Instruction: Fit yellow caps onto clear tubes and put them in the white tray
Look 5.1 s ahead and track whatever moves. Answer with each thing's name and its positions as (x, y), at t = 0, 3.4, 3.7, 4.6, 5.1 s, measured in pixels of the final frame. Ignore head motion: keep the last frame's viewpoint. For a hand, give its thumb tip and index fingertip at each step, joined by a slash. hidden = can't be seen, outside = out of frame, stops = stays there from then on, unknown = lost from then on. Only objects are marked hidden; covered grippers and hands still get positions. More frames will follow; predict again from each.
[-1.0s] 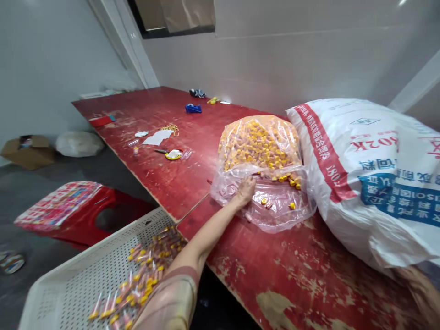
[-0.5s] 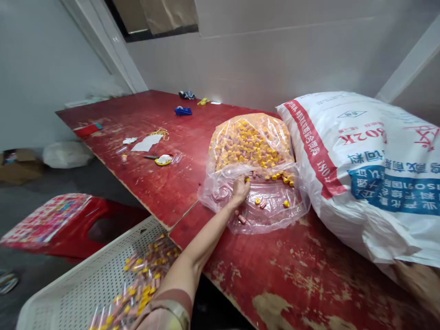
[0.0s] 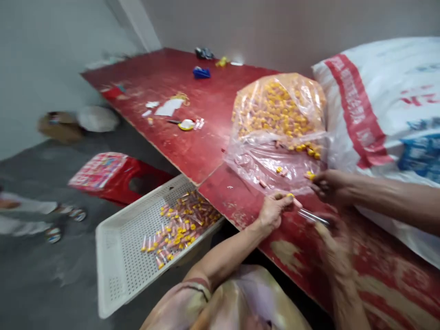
yellow cap with pink tip: hidden (276, 169) (301, 201) (293, 233) (282, 230)
left hand: (296, 198)/(295, 204) (280, 167)/(277, 166) (302, 201)/(296, 197) (300, 232)/(294, 229) unknown

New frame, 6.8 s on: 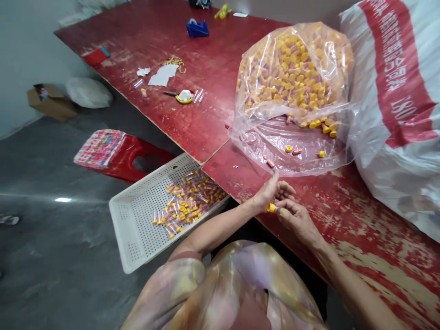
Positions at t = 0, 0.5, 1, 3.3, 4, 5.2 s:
yellow cap with pink tip: hidden hidden hidden (289, 143) (307, 204) hidden
left hand: (276, 168)/(294, 195) (283, 174)/(297, 201) (273, 173)/(289, 197) (292, 136)/(290, 143) (310, 178)/(315, 197) (200, 173)/(203, 173)
right hand: (276, 211)/(274, 212) (276, 220)/(273, 217) (274, 223)/(272, 219) (420, 223)/(410, 227) (313, 215)/(309, 205) unknown

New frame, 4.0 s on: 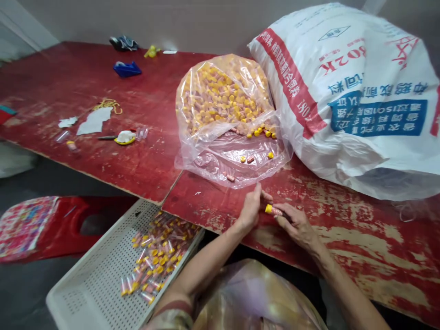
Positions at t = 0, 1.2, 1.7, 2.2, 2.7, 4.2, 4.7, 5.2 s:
yellow cap with pink tip: hidden hidden hidden (243, 164) (278, 212) hidden hidden hidden
clear plastic tube: hidden hidden hidden (358, 197) (288, 216) hidden hidden hidden
clear plastic tube: hidden hidden hidden hidden hidden hidden (375, 187) (319, 202)
left hand: (263, 185)/(276, 200) (159, 217)/(163, 216) (221, 132)/(225, 132) (243, 164)/(244, 163) (277, 210)/(273, 211) (201, 181)/(203, 180) (251, 134)/(245, 134) (258, 151)/(255, 150)

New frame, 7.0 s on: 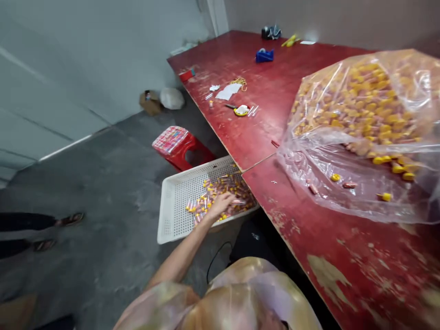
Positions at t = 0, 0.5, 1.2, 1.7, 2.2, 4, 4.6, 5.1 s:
yellow cap with pink tip: hidden hidden (380, 169) (389, 264) (378, 273) hidden hidden hidden
clear plastic tube: hidden hidden outside outside (391, 292) hidden hidden hidden
left hand: (239, 198)/(237, 203) (310, 174)/(314, 177) (380, 169)/(381, 171) (397, 265)/(380, 257) (388, 275)/(366, 264) (229, 192)/(224, 195) (391, 166)/(391, 165) (386, 180)/(385, 179)

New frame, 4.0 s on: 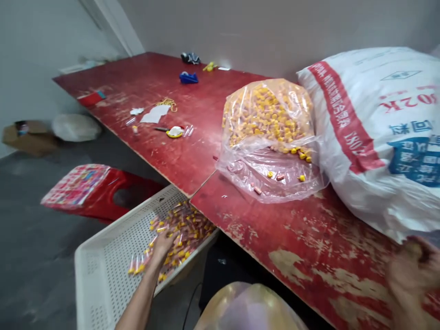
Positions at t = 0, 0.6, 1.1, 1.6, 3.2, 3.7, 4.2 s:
yellow cap with pink tip: hidden hidden (296, 169) (333, 237) hidden hidden hidden
clear plastic tube: hidden hidden (433, 247) (379, 253) hidden hidden hidden
left hand: (183, 227)/(177, 233) (299, 157)/(299, 156) (298, 169)/(298, 168) (335, 236)/(329, 234) (192, 227)/(187, 234) (285, 174)/(287, 177) (301, 157)/(303, 158)

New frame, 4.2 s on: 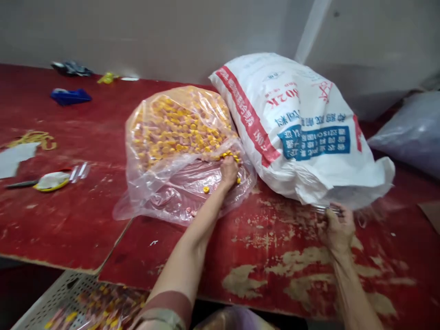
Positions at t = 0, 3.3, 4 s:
left hand: (233, 162)/(236, 162) (203, 170)/(206, 168) (255, 251)/(256, 220)

